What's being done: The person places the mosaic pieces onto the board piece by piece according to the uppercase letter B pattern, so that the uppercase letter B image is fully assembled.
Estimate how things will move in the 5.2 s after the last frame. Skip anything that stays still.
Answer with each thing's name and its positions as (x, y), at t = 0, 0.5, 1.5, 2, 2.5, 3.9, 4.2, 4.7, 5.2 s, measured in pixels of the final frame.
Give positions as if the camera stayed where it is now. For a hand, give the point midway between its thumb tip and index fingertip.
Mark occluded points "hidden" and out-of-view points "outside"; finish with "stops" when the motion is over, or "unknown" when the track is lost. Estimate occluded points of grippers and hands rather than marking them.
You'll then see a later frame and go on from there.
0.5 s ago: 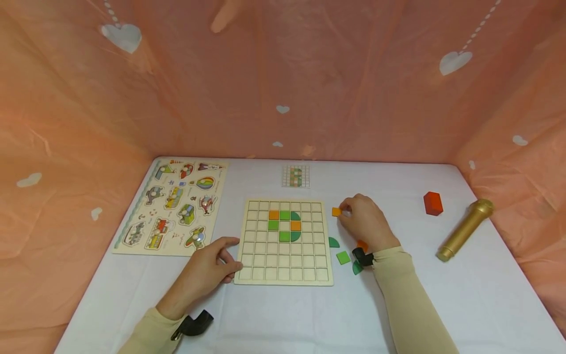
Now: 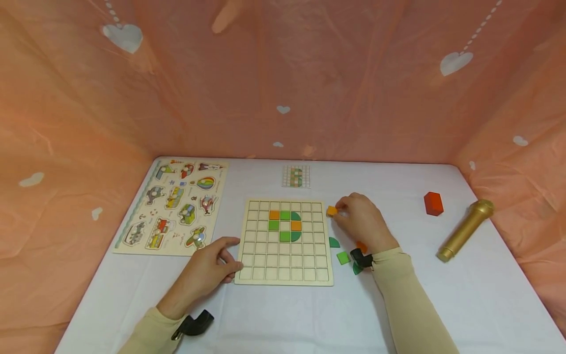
orange square tile: (332, 211) (300, 221) (272, 235) stops
light green square tile: (382, 260) (382, 260) (382, 260) (382, 260) (382, 260) (381, 259) (380, 261) (344, 243) (291, 236)
right hand: (333, 214) (301, 224) (273, 239) (275, 238) (308, 226) (379, 263) (378, 265) (344, 247) (291, 239)

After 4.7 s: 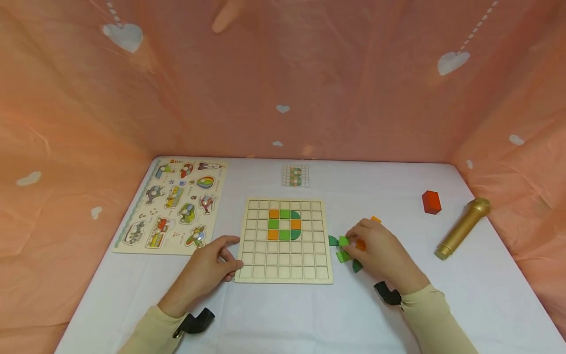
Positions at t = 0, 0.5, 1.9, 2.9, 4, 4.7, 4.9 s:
light green square tile: (344, 241) (291, 234) (272, 246) stops
orange square tile: (376, 219) (376, 219) (376, 219) (376, 219) (374, 220) (361, 218) (338, 223)
right hand: (343, 245) (291, 238) (272, 247) (308, 229) (371, 223) (358, 222) (336, 225)

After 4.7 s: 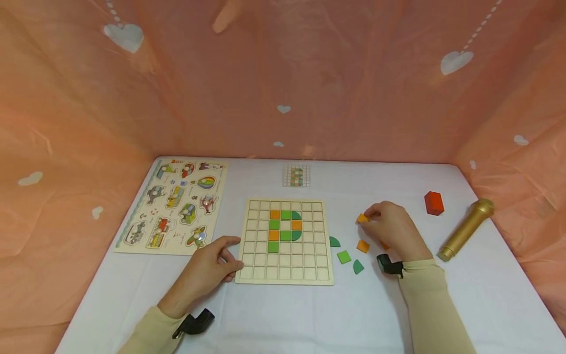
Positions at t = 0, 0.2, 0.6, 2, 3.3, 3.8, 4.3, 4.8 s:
orange square tile: (362, 219) (338, 223) (299, 236) (283, 247) stops
dark green quarter-circle tile: (334, 242) (334, 242) (334, 242) (334, 242) (334, 240) (336, 238) (339, 235) (317, 234)
right hand: (359, 222) (337, 226) (297, 239) (284, 249) (329, 241) (331, 240) (334, 238) (313, 238)

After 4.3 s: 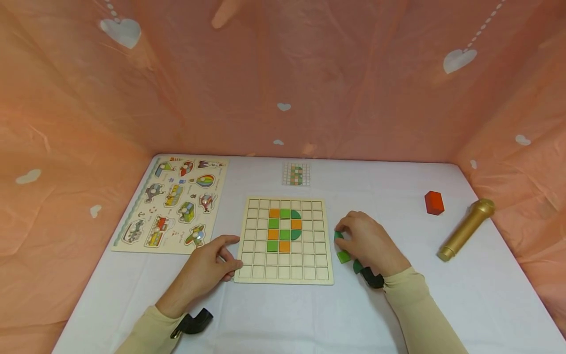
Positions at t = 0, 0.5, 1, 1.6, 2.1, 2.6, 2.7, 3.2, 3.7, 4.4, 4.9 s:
dark green quarter-circle tile: (339, 235) (316, 233) (298, 245) stops
right hand: (334, 238) (313, 238) (294, 247) (292, 248) (293, 249) (294, 249) (295, 248) (334, 242) (361, 245) (366, 248) (361, 248)

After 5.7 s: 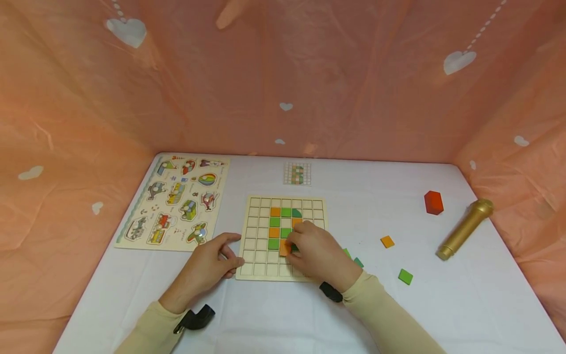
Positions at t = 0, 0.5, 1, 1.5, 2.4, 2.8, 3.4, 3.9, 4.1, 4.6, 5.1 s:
orange square tile: (285, 251) (273, 254) stops
light green square tile: (347, 253) (347, 253) (347, 253) (347, 253) (345, 254) (346, 256) (342, 251) (313, 249) (298, 253) (273, 267) (272, 268)
right hand: (287, 252) (275, 255) (273, 258) (273, 258) (337, 256) (344, 259) (341, 255) (314, 252) (297, 257) (272, 268) (271, 270)

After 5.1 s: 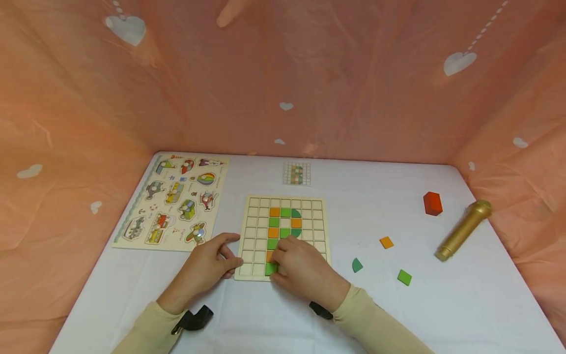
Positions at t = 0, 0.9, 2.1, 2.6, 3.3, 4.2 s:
orange square tile: (386, 242) (386, 242) (388, 241) (385, 241) (323, 237) (286, 267)
right hand: (270, 270) (271, 271) (378, 245) (384, 247) (323, 242) (286, 268)

